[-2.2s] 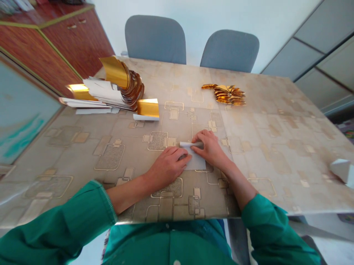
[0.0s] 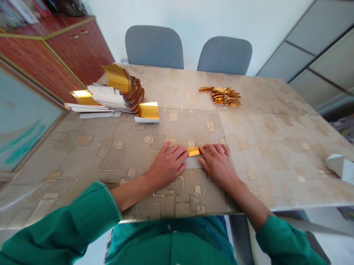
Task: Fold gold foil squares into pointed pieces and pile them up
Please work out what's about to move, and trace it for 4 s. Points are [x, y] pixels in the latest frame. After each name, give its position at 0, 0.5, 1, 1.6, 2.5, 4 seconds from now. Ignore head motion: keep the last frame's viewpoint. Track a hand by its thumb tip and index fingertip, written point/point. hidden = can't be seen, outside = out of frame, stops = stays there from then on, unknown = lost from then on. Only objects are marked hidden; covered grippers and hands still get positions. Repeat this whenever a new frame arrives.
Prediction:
left hand: [185, 162]/[190, 154] [186, 164]/[188, 154] [187, 164]/[189, 159] [184, 169]/[191, 163] [189, 167]/[190, 165] [193, 160]/[190, 160]
right hand: [199, 158]/[197, 150] [199, 153]/[189, 147] [200, 153]/[190, 149] [195, 152]/[190, 150] [196, 171]/[193, 166] [198, 166]/[196, 168]

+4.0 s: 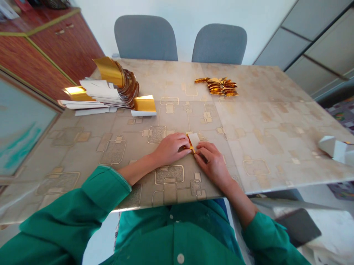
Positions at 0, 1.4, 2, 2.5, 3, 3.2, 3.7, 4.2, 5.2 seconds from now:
left hand: [191, 150]/[189, 150] [189, 148]/[187, 149] [190, 148]/[189, 149] [187, 153]/[189, 151] [182, 158]/[187, 159] [176, 156]/[187, 154] [189, 163]/[192, 151] [180, 161]/[186, 151] [186, 152]/[188, 152]
right hand: [197, 154]/[195, 157] [195, 152]/[193, 154] [198, 159]/[190, 155] [200, 159]/[190, 155] [200, 159]/[189, 154] [200, 160]/[189, 154] [200, 160]/[190, 154] [201, 160]/[191, 155] [195, 157]/[194, 150]

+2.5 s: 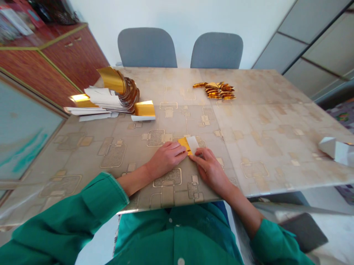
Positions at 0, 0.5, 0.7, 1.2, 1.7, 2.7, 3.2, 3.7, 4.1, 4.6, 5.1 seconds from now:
left hand: [185, 156]/[187, 154] [180, 161]/[186, 162] [175, 159]/[185, 157] [187, 166]/[190, 154] [179, 163]/[184, 153] [184, 155]/[187, 155] [182, 156]/[187, 155] [179, 161]/[187, 154] stops
right hand: [198, 162]/[188, 157] [198, 162]/[187, 157] [198, 162]/[187, 157] [198, 163]/[188, 156] [199, 163]/[189, 157] [193, 160]/[192, 153] [193, 155]/[190, 156] [190, 152]/[191, 153] stops

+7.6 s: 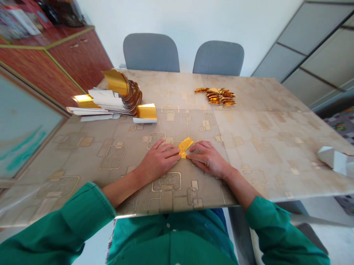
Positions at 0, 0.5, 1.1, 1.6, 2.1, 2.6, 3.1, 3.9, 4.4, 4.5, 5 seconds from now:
right hand: [192, 160]/[186, 159] [191, 160]/[185, 159] [187, 152]/[180, 148] [194, 156]/[188, 151] [189, 159]/[184, 156] [187, 161]/[186, 156] [187, 159]/[188, 160] [186, 157]/[189, 160] [185, 158]/[186, 158] [185, 158]/[186, 158] [187, 162]/[184, 162]

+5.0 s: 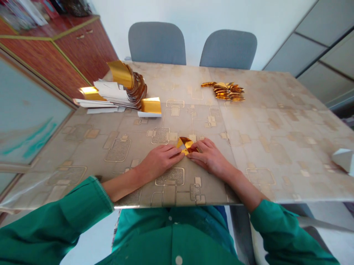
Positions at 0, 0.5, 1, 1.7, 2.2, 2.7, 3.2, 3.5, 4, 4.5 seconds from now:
right hand: [191, 158]/[188, 158] [191, 159]/[188, 158] [193, 156]/[186, 156] [195, 155]/[189, 154] [191, 156]/[190, 156] [190, 153]/[191, 155] [190, 150]/[192, 153] [190, 150]/[192, 153] [189, 149]/[192, 151] [193, 155]/[190, 154]

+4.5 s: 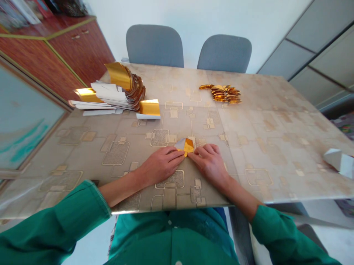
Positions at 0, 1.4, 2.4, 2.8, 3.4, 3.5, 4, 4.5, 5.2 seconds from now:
left hand: [178, 163]/[186, 157] [182, 164]/[184, 159] [177, 156]/[182, 155] [178, 158]/[184, 155] [178, 153]/[181, 152] [177, 153]/[181, 152] [176, 152]/[179, 151] [180, 153]/[179, 151] [177, 145]/[178, 144]
right hand: [192, 157]/[189, 156] [200, 152]/[194, 147] [192, 157]/[187, 155] [192, 158]/[186, 156] [190, 153]/[187, 151] [189, 152]/[187, 151] [191, 150]/[188, 148] [190, 150]/[187, 149] [187, 145]/[187, 148]

